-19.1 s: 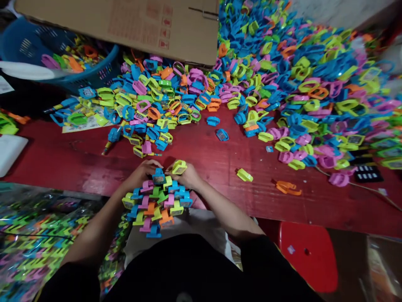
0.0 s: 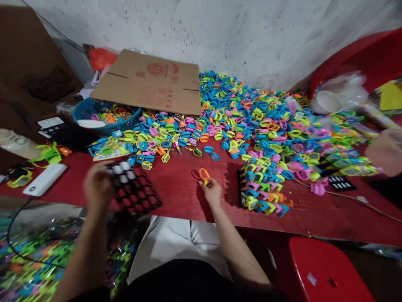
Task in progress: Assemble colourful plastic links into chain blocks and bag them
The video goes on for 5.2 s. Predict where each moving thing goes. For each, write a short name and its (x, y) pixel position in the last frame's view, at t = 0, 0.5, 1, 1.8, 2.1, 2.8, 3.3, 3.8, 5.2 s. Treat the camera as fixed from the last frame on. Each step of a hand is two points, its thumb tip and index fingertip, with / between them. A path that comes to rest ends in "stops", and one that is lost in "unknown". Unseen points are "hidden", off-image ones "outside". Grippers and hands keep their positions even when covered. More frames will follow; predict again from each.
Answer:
black plastic grid rack: (134, 189) (178, 203) (181, 216) (180, 217) (160, 213) (160, 215) (165, 214) (164, 217) (171, 220)
orange link on a stick: (204, 175) (209, 180) (175, 179) (170, 181) (150, 185) (152, 185) (157, 183) (157, 186) (157, 192)
blue link on a stick: hidden hidden hidden hidden hidden (170, 174) (173, 169) (172, 187) (164, 190)
left hand: (123, 174)/(128, 170) (177, 194)/(179, 183) (181, 205)/(182, 195) (177, 206)/(179, 196) (158, 200)/(162, 197) (149, 191)/(144, 191) (159, 187)/(157, 191) (156, 190)/(159, 190) (156, 196)/(161, 191)
right hand: (200, 179)/(203, 180) (191, 180)/(195, 183) (163, 181)/(173, 185) (161, 188)/(167, 188) (137, 172)/(134, 171) (164, 177)/(160, 172) (173, 178)/(174, 179) (160, 187)/(169, 190) (168, 188)/(172, 187)

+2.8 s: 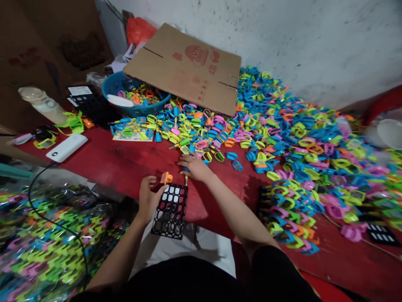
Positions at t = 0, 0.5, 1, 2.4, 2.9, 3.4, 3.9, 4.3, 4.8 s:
black plastic grid rack: (170, 211) (174, 210) (172, 212) (179, 217) (178, 221) (179, 218) (189, 219) (186, 220) (185, 224)
orange link on a stick: (166, 178) (172, 176) (170, 179) (170, 185) (171, 188) (170, 185) (168, 190) (169, 192) (171, 192)
blue link on a stick: (186, 170) (192, 166) (188, 185) (177, 185) (178, 189) (178, 186) (175, 188) (176, 190) (178, 191)
blue link on a stick: hidden hidden hidden (196, 188) (186, 190) (184, 187) (181, 187) (182, 189) (184, 190)
yellow link on a stick: hidden (215, 174) (215, 174) (215, 174) (215, 174) (215, 174) (211, 196) (205, 191) (193, 192)
left hand: (164, 183)/(157, 181) (173, 181)/(170, 184) (169, 183)/(171, 183) (168, 189)/(174, 185) (168, 189)/(175, 184) (169, 190)/(175, 185) (181, 193)/(174, 193) (183, 192)/(174, 194) (181, 195)/(175, 193)
right hand: (180, 172)/(176, 166) (190, 176)/(190, 177) (176, 182)/(183, 188) (185, 186)/(187, 185) (183, 195)/(186, 193) (195, 175)/(195, 172) (191, 191)/(196, 186) (186, 192)/(190, 192) (190, 194)/(189, 191)

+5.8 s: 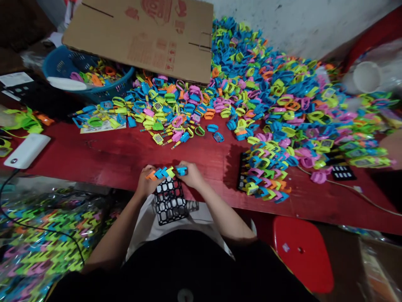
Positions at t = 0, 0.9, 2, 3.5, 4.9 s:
black plastic grid rack: (171, 200) (174, 180) (178, 178) stops
orange link on a stick: (151, 175) (156, 193) (159, 196) (165, 200) (168, 202)
blue link on a stick: (182, 170) (155, 165) hidden hidden hidden
blue link on a stick: hidden (180, 152) (166, 168) hidden hidden
pink link on a stick: hidden (171, 140) (171, 140) (171, 179) hidden
left hand: (164, 175)/(156, 177) (161, 191)/(155, 177) (152, 172)/(154, 174) (157, 179)/(155, 180) (156, 179)/(157, 179)
right hand: (174, 173)/(179, 173) (171, 159)/(173, 155) (163, 172)/(163, 170) (160, 179)/(170, 180) (163, 181)/(163, 180)

